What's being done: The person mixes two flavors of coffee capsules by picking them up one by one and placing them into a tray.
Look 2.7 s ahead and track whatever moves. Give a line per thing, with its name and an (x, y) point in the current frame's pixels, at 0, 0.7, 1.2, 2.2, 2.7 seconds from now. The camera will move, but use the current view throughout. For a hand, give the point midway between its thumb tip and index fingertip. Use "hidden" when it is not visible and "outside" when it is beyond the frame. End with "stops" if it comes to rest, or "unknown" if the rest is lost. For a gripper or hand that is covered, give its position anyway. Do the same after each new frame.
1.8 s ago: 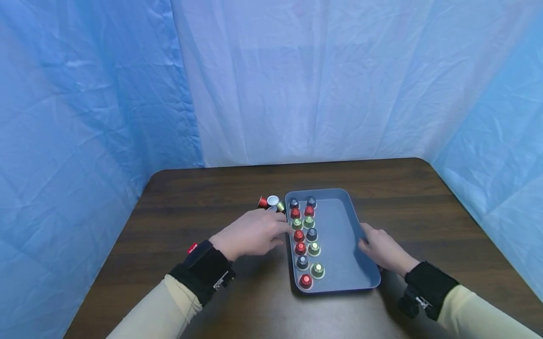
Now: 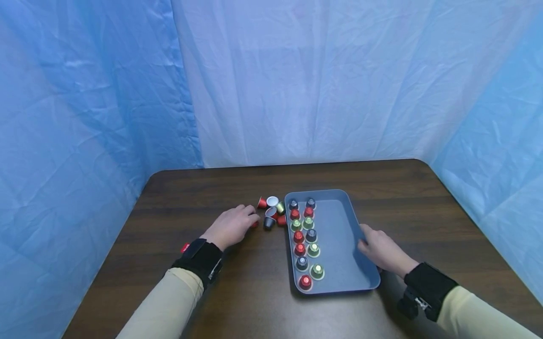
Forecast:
red coffee capsule: (255, 223) (250, 225) (249, 223) (267, 215) (277, 213)
left hand: (253, 226) (249, 228) (249, 227) (268, 218) (277, 217)

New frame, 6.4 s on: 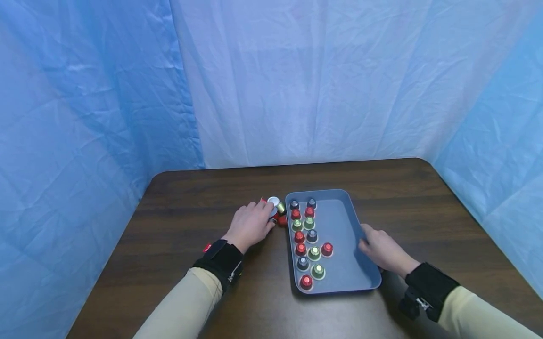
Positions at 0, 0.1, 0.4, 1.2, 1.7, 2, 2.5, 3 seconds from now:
dark blue coffee capsule: hidden hidden hidden (268, 222) (269, 220) (269, 221) (275, 220) (286, 221)
left hand: (271, 218) (271, 219) (271, 223) (268, 224) (267, 223) (268, 224) (272, 224) (285, 224)

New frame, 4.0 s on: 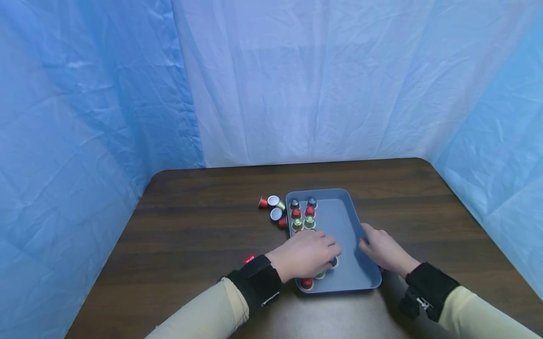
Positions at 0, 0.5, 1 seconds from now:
dark blue coffee capsule: (333, 262) (336, 273) hidden
left hand: (331, 261) (339, 270) (338, 271)

